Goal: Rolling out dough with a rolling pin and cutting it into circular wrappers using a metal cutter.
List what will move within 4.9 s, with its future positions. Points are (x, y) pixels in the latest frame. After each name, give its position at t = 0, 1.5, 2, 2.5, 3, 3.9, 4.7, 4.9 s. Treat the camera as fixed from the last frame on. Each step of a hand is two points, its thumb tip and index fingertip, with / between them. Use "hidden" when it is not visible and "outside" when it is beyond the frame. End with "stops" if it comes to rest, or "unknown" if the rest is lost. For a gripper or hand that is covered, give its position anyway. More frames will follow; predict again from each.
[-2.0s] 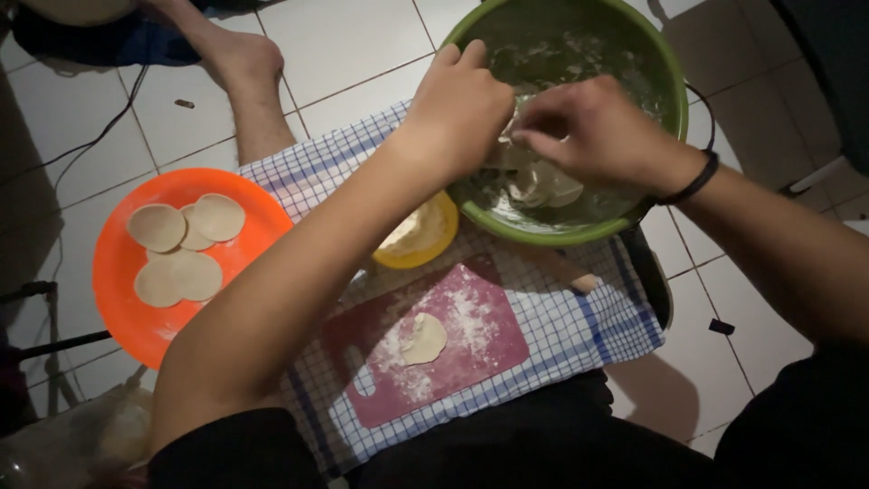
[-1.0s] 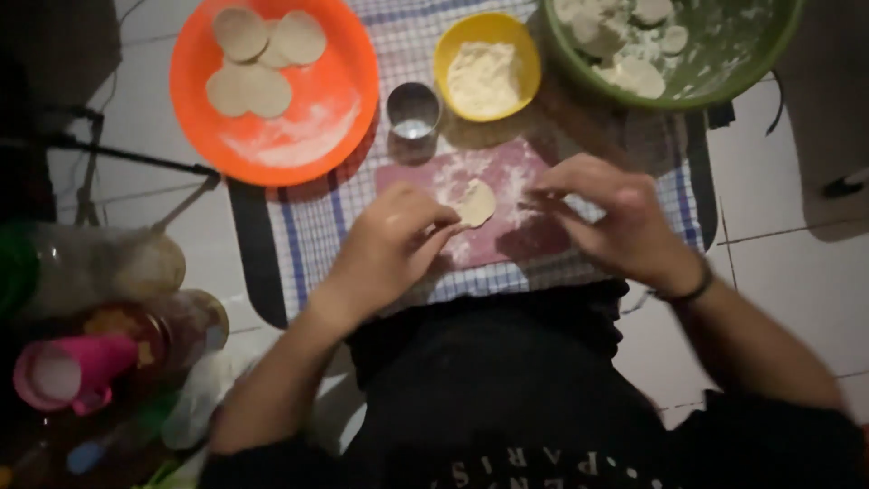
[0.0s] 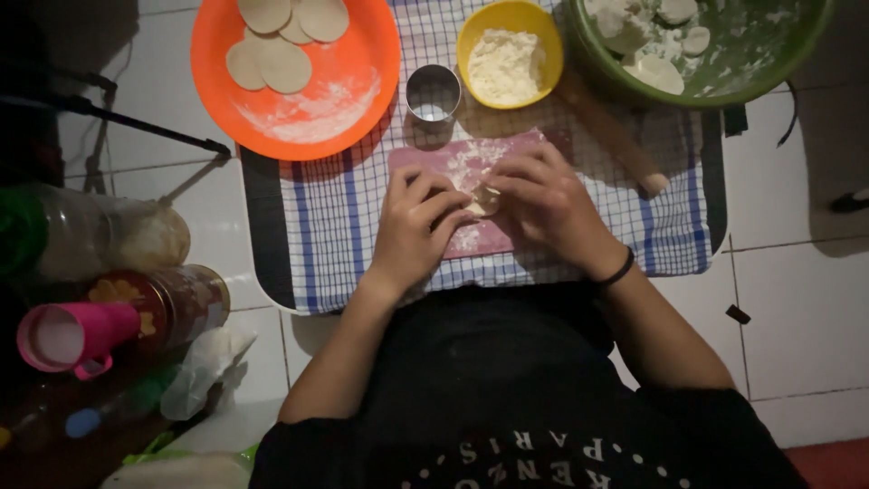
right hand: (491, 200)/(486, 187) (499, 198)/(494, 189) (494, 202)/(490, 205) (512, 191)/(498, 183) (512, 187)/(499, 181) (506, 202)/(496, 181) (507, 82)/(504, 77) (503, 72)/(506, 71)

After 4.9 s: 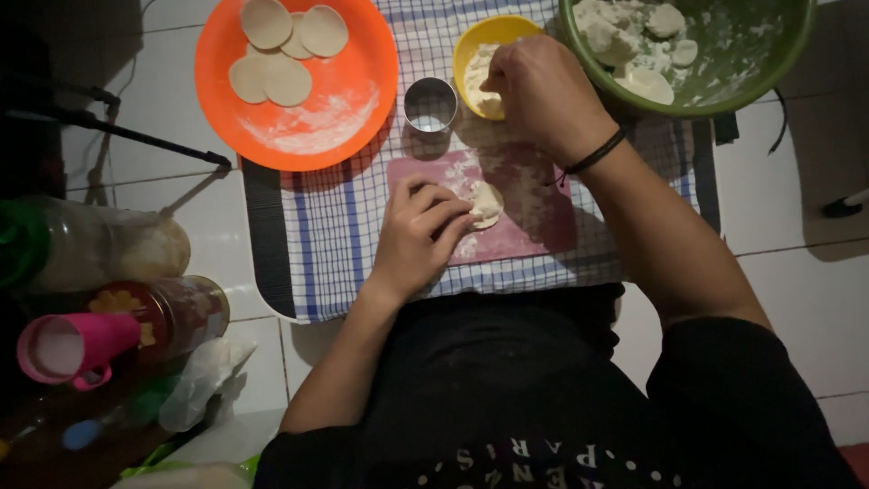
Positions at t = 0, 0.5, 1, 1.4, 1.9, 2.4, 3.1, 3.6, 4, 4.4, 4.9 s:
left hand: (470, 219)/(470, 208) (482, 240)/(471, 190) (484, 238)/(473, 188) (483, 236)/(473, 189) (483, 237)/(474, 194) (485, 237)/(473, 192) (486, 236)/(475, 197) stops
right hand: (498, 84)/(501, 83) (512, 143)/(509, 148) (507, 190)/(500, 202) (503, 200)/(505, 211) (497, 209)/(484, 207) (492, 216)/(484, 219) (507, 162)/(508, 149) (494, 95)/(493, 83) (507, 94)/(493, 91) (503, 198)/(506, 189) (508, 120)/(512, 82)

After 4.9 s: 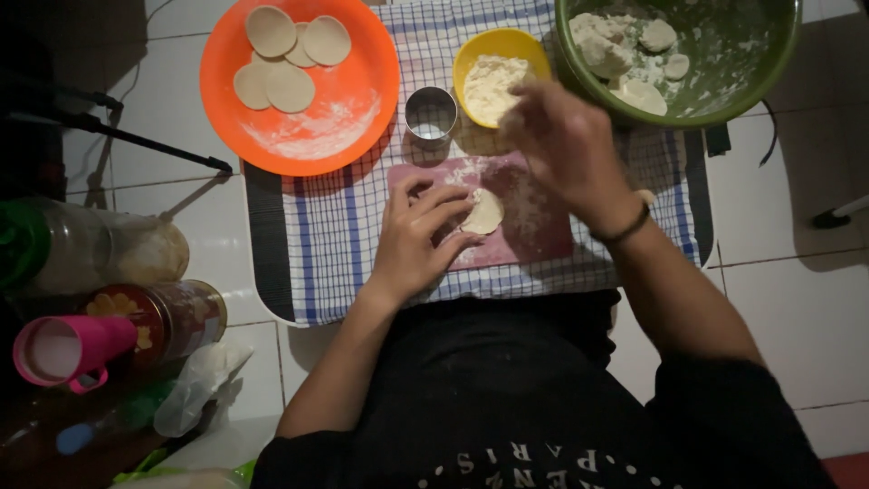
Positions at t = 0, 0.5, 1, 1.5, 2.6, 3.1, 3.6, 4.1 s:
left hand: (479, 237)/(473, 205) (481, 238)/(473, 205) (482, 237)/(469, 207) (478, 241)/(467, 218) (482, 229)/(477, 191) (492, 224)/(492, 197) (490, 230)/(489, 213) (486, 219)/(484, 216)
right hand: (504, 126)/(508, 89) (488, 95)/(473, 75) (494, 168)/(492, 154) (489, 239)/(492, 219) (491, 239)/(486, 226) (494, 237)/(493, 189) (487, 243)/(497, 205) (494, 222)/(490, 218)

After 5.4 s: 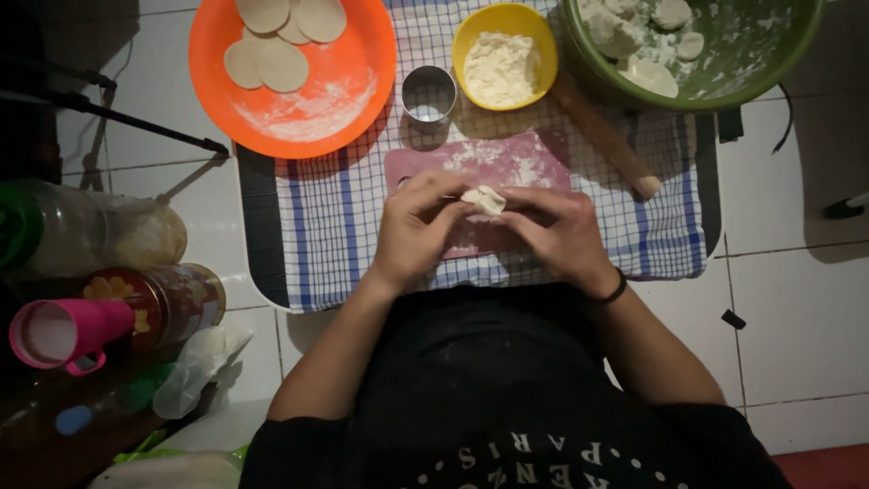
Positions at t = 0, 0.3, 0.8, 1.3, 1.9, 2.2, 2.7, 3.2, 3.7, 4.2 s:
small round of dough: (483, 201) (486, 204) (472, 197) (430, 195) stops
left hand: (479, 204)/(477, 189) (481, 209)/(482, 199) (471, 201)/(467, 187) (419, 207)/(424, 192) (426, 207)/(431, 196) (436, 202)/(432, 190) stops
right hand: (498, 220)/(501, 193) (495, 209)/(498, 208) (480, 218)/(476, 195) (494, 89)/(484, 66) (508, 84)/(507, 87) (501, 175)/(504, 177) (498, 166)/(503, 175) (497, 149)/(490, 161) (490, 186)/(478, 178) (476, 223)/(475, 179)

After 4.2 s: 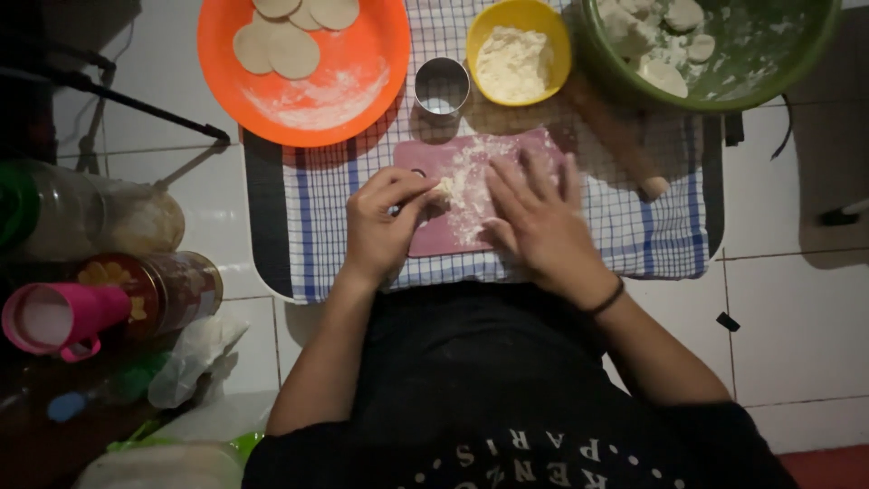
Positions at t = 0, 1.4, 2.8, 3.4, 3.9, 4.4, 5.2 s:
small round of dough: (443, 190) (447, 195) (516, 175) (532, 153) (522, 162) (520, 155) (517, 151)
left hand: (443, 194)/(441, 183) (443, 197)/(444, 187) (506, 187)/(505, 174) (528, 183)/(540, 150) (511, 162)/(524, 158) (522, 172)/(520, 139) (486, 135)/(492, 129)
right hand: (484, 218)/(484, 174) (466, 237)/(467, 174) (514, 185)/(515, 156) (528, 159)/(528, 134) (508, 164)/(512, 159) (507, 175)/(503, 143) (511, 152)/(500, 153)

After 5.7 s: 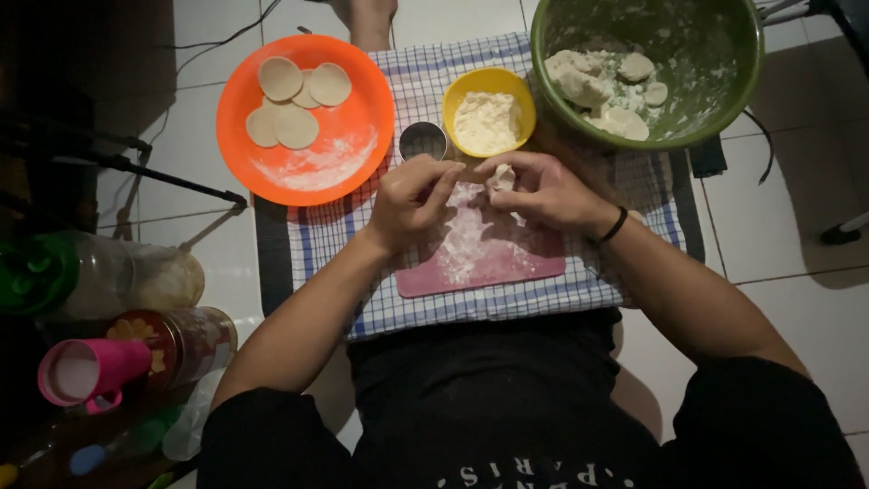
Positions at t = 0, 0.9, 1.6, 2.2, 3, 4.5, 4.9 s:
small round of dough: (501, 181) (502, 171) (504, 173) (471, 214) (503, 207) (529, 186) (519, 191)
left hand: (458, 170)/(465, 169) (445, 197)/(441, 195) (333, 307)/(344, 299) (366, 300)/(375, 298) (422, 236)/(419, 230) (448, 184)/(447, 177) (447, 185)/(446, 176)
right hand: (492, 200)/(478, 170) (485, 186)/(470, 169) (496, 189)/(481, 173) (477, 225)/(457, 212) (501, 204)/(490, 209) (525, 187)/(509, 173) (520, 187)/(507, 187)

